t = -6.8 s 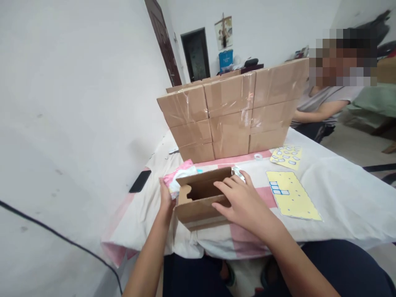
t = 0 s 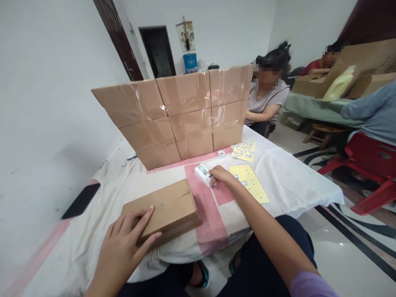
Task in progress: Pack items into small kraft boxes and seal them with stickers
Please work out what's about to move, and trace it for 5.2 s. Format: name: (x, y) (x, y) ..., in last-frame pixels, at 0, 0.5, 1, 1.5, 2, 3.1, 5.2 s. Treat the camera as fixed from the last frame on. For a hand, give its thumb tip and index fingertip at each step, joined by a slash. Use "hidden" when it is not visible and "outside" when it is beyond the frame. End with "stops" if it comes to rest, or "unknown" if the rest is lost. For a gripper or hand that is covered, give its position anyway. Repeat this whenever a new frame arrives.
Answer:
left hand: (156, 231)/(152, 206) (157, 231)/(152, 207) (157, 230)/(151, 207) (157, 230)/(151, 206) (157, 230)/(151, 207) (156, 230)/(151, 209) (172, 184)/(174, 189)
right hand: (208, 173)/(208, 174) (206, 165)/(207, 167) unknown

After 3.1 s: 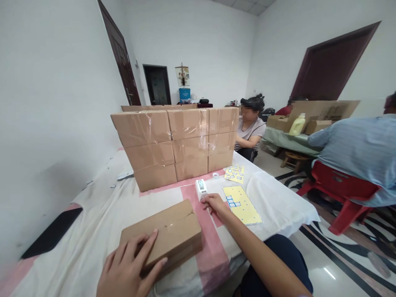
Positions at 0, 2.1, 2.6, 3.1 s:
piece of clear tape: hidden (180, 196) (186, 196) (189, 202)
left hand: (160, 256)/(156, 231) (179, 204)/(180, 209) (187, 203)/(187, 207) (186, 202)/(186, 194)

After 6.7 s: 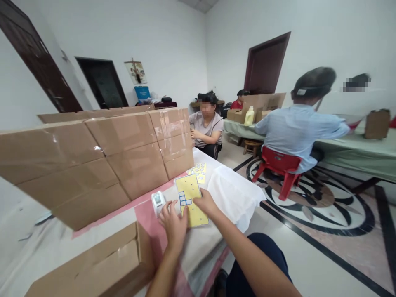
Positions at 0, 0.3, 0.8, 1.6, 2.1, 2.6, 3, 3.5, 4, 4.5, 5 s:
small kraft box: (87, 268) (87, 268) (87, 268) (87, 268) (87, 268) (87, 268) (87, 268) (87, 268) (97, 271) (95, 271) (100, 273)
yellow sheet with a few blue labels: (192, 200) (193, 191) (188, 194) (191, 195) (192, 204) (193, 197) stops
small blue-edged sticker: hidden hidden hidden (173, 209) (177, 208) (176, 212) (182, 210) (158, 240) (146, 248) (147, 250) (141, 250)
left hand: (183, 207)/(177, 202) (181, 206)/(172, 199) (178, 207)/(174, 203) (175, 210)/(176, 209) (174, 210)/(176, 212) (175, 210)/(177, 212) (175, 235)/(176, 234) outside outside stops
right hand: (194, 201)/(190, 194) (185, 195)/(189, 187) (174, 204)/(179, 199) (187, 201)/(187, 193) (181, 201)/(182, 200) (179, 209)/(179, 210) (178, 213)/(178, 215) (154, 245)/(152, 247) (154, 259)/(153, 264) (151, 266)/(161, 268) (139, 280)/(142, 245)

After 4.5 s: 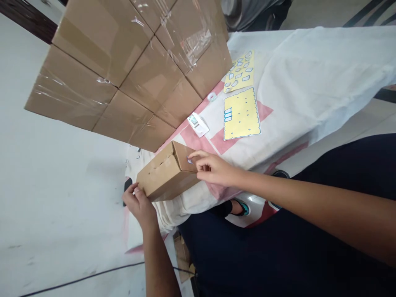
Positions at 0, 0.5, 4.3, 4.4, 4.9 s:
small kraft box: (168, 172) (168, 173) hidden hidden (247, 17)
small kraft box: hidden hidden (121, 141) (121, 142) (121, 165)
right hand: (198, 171)/(207, 173) (192, 179)/(187, 158) (130, 147)/(128, 137) (129, 149)/(126, 140) (129, 180)/(124, 172)

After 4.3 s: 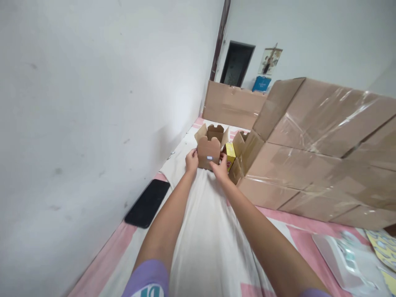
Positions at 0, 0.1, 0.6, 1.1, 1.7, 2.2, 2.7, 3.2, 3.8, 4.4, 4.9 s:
small kraft box: (210, 148) (209, 148) (210, 184) hidden hidden hidden hidden hidden hidden outside outside
right hand: (211, 162)/(219, 153) (210, 163)/(217, 154) (212, 230)/(217, 210) unknown

